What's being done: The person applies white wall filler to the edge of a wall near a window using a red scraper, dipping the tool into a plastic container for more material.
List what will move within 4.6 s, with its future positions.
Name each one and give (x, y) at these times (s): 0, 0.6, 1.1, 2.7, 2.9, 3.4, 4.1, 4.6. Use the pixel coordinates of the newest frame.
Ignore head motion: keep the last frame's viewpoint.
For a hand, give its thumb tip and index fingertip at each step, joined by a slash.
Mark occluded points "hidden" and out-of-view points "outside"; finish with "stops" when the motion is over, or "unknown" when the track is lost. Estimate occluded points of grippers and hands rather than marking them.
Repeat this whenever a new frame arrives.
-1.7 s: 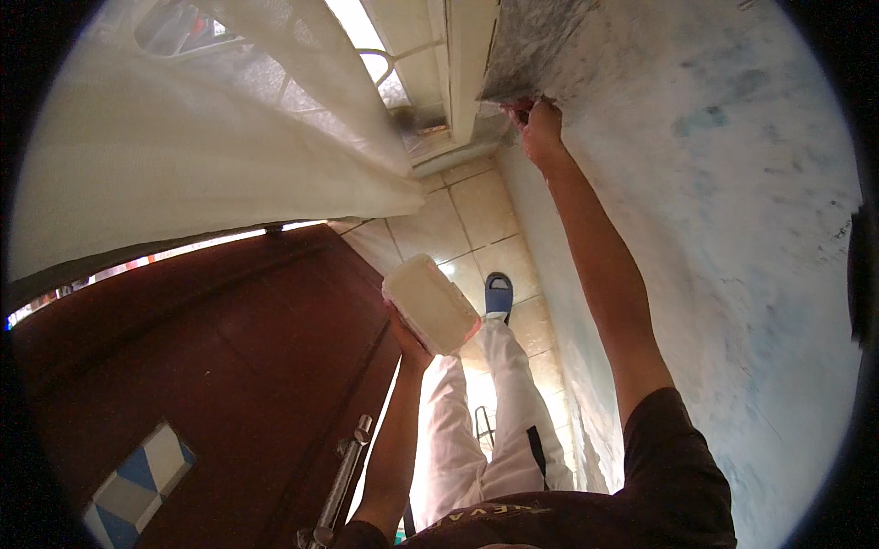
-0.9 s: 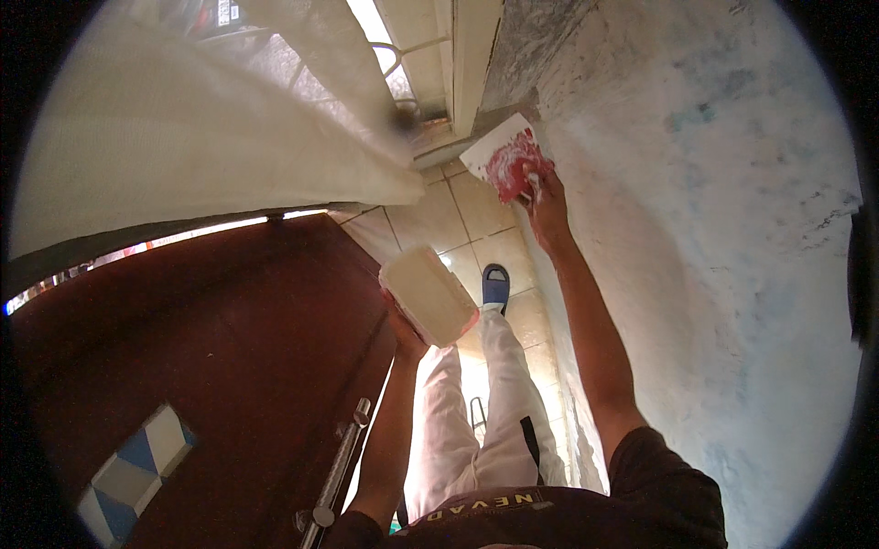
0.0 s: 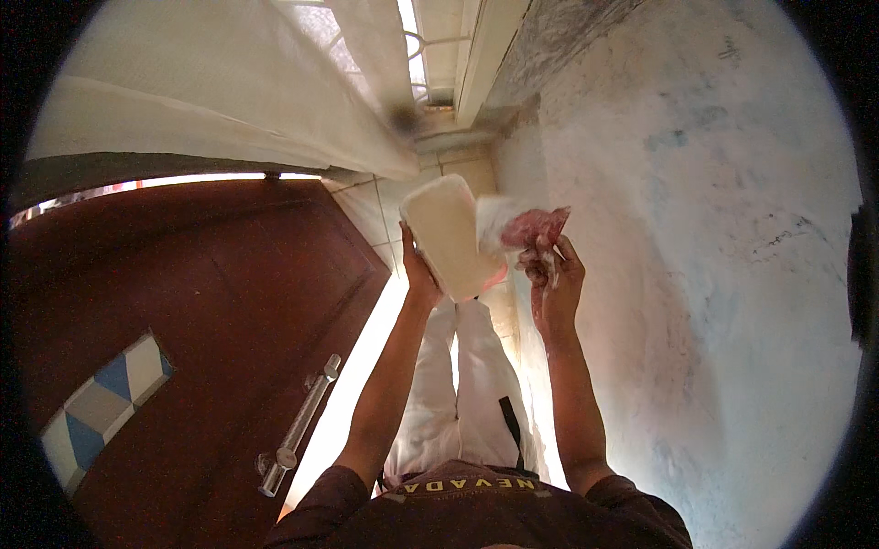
red scraper: (521, 226) (507, 202) (521, 113) (475, 244) (469, 248) (466, 249) (531, 95) (545, 85)
plastic container of white filler: (450, 237) (436, 229) (426, 229) (433, 222) (447, 235) (452, 235) (430, 220) (424, 226)
left hand: (400, 226)/(439, 213) (389, 215)/(422, 205) (380, 217)/(413, 209) (389, 205)/(425, 198) (405, 210)/(450, 207) (411, 210)/(458, 212) (384, 203)/(419, 199) (379, 213)/(412, 207)
right hand: (544, 242)/(538, 235) (522, 225)/(528, 206) (531, 125)/(535, 116) (497, 242)/(501, 238) (480, 255)/(483, 245) (473, 253)/(478, 240) (542, 108)/(549, 97) (554, 94)/(556, 91)

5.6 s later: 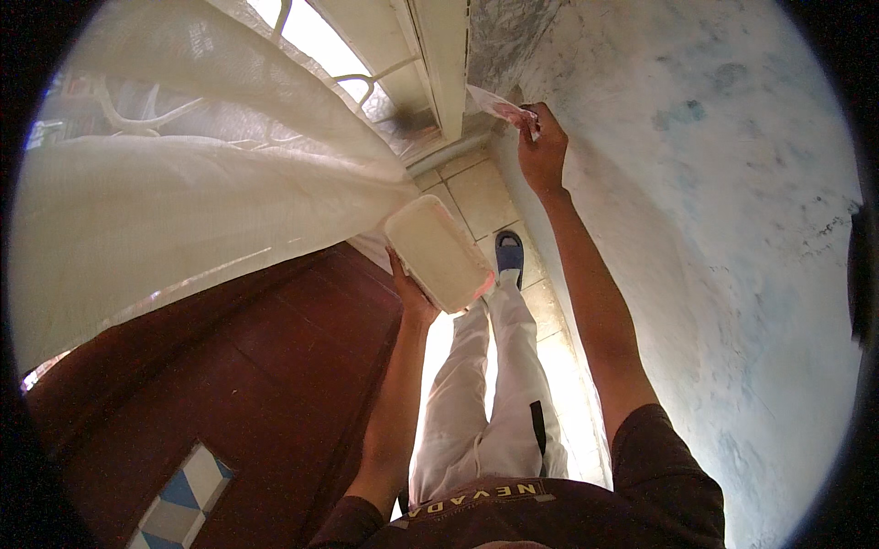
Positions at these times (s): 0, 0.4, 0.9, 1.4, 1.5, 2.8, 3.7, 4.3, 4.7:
red scraper: (503, 108) (491, 142) (531, 54) (497, 139) (491, 121) (548, 106) (534, 67) (491, 108) (552, 77)
right hand: (525, 120)/(528, 110) (500, 141)/(491, 139) (558, 47)/(541, 40) (513, 134)/(504, 133) (504, 115)/(494, 114) (562, 104)/(553, 94) (556, 68)/(538, 63) (511, 105)/(500, 103) (576, 77)/(558, 66)

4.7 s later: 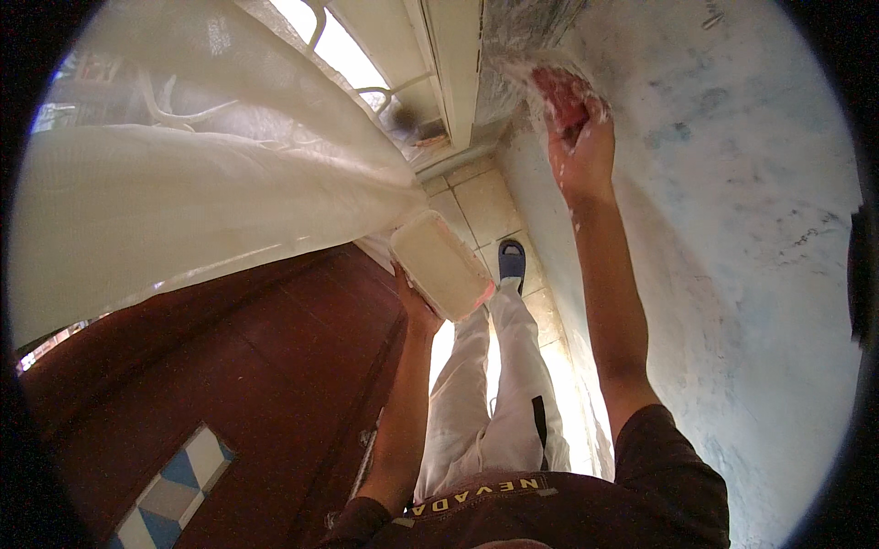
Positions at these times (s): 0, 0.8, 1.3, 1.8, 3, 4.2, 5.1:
red scraper: (552, 91) outside (573, 376) (539, 477) (490, 477) (605, 476) (679, 391)
plastic container of white filler: (441, 265) (433, 275) (460, 333) (493, 381) (476, 349) (475, 388) (448, 374)
left hand: (393, 265)/(425, 247) (382, 282)/(421, 254) (382, 329)/(438, 287) (415, 375)/(466, 321) (399, 356)/(461, 314) (376, 385)/(449, 330) (359, 373)/(413, 327)
right hand: (575, 91)/(558, 81) (626, 0)/outside (598, 394)/(597, 376) (556, 480)/(572, 469) (499, 479)/(511, 466) (620, 491)/(624, 463) (693, 406)/(708, 384)

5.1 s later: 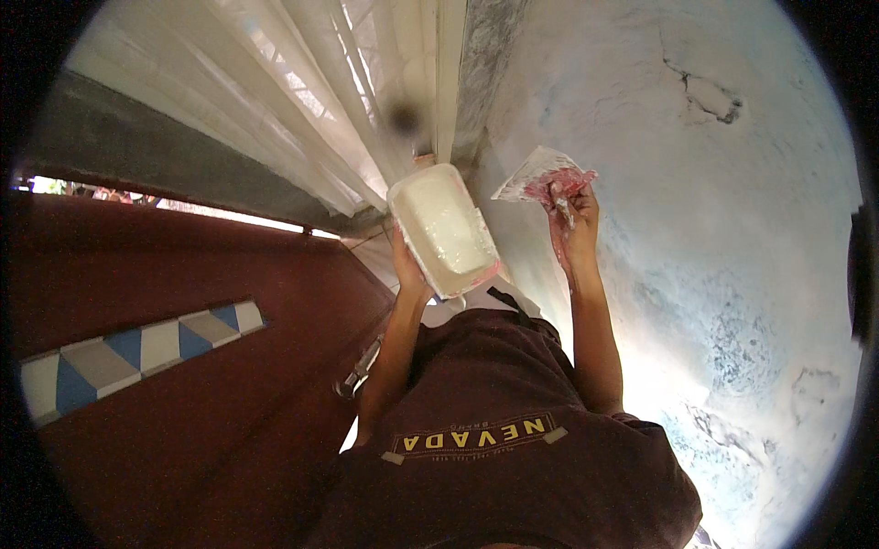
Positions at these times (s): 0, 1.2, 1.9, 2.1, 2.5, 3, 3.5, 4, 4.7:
red scraper: (544, 180) (491, 14) (513, 42) (501, 63) outside (495, 89) (496, 33) (489, 55) (492, 55)
plastic container of white filler: (444, 229) (416, 168) (411, 170) (412, 171) (412, 180) (418, 181) (417, 179) (415, 173) (402, 181)
left hand: (396, 225)/(426, 205) (373, 167)/(395, 151) (370, 166)/(392, 147) (371, 170)/(393, 151) (372, 181)/(392, 164) (378, 178)/(402, 163) (376, 178)/(400, 160) (375, 170)/(399, 151) (361, 185)/(382, 167)
right hand: (556, 187)/(558, 176) (495, 15)/(506, 10) (518, 49)/(531, 52) (513, 73)/(521, 64) (509, 9)/(518, 5) (505, 91)/(507, 87) (505, 37)/(509, 33) (501, 72)/(506, 67) (502, 63)/(502, 56)

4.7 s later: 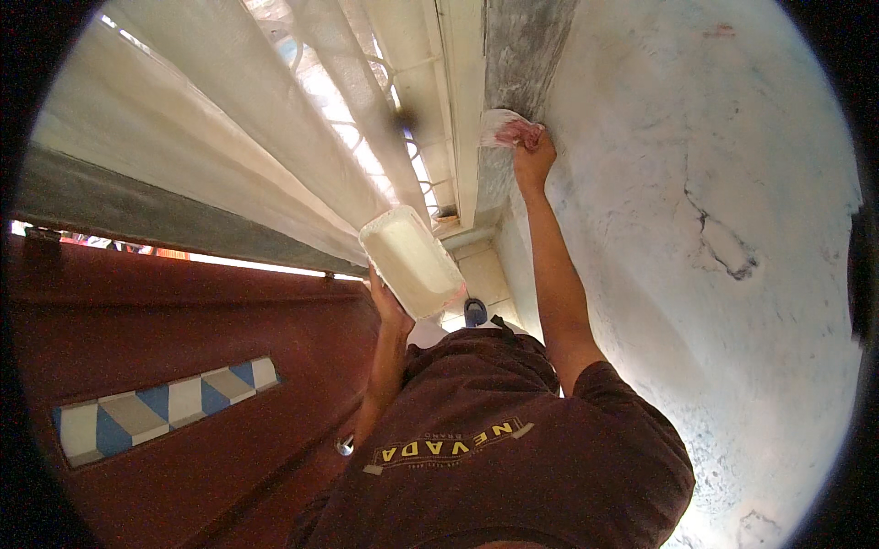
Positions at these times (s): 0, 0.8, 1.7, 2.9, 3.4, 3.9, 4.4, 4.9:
red scraper: (511, 130) (523, 102) (507, 124) (507, 185) (541, 72) (502, 150) (519, 131) (519, 166)
right hand: (521, 139)/(522, 131) (542, 96)/(531, 94) (521, 134)/(522, 127) (522, 173)/(520, 172) (553, 85)/(545, 76) (522, 153)/(518, 147) (535, 139)/(531, 127) (530, 166)/(533, 156)

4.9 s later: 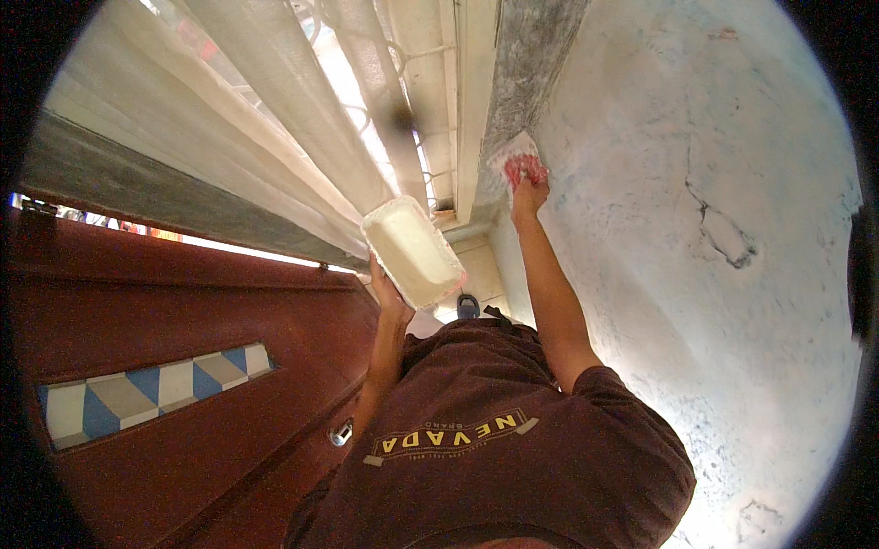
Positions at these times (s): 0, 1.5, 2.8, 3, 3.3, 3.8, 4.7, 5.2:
red scraper: (518, 162) (507, 198) (517, 179) (495, 227) (470, 233) (501, 227) (513, 122) (515, 129)
plastic container of white filler: (412, 253) (417, 256) (425, 241) (443, 239) (467, 230) (456, 234) (421, 253) (427, 253)
left hand: (376, 250)/(399, 233) (376, 253)/(400, 237) (381, 234)/(412, 224) (407, 225)/(439, 213) (430, 220)/(467, 209) (424, 221)/(457, 211) (386, 249)/(413, 234) (390, 246)/(419, 232)
right hand: (528, 163)/(532, 153) (515, 192)/(515, 191) (526, 196)/(524, 191) (507, 229)/(502, 216) (475, 237)/(476, 230) (513, 225)/(509, 221) (533, 120)/(525, 112) (528, 142)/(527, 132)

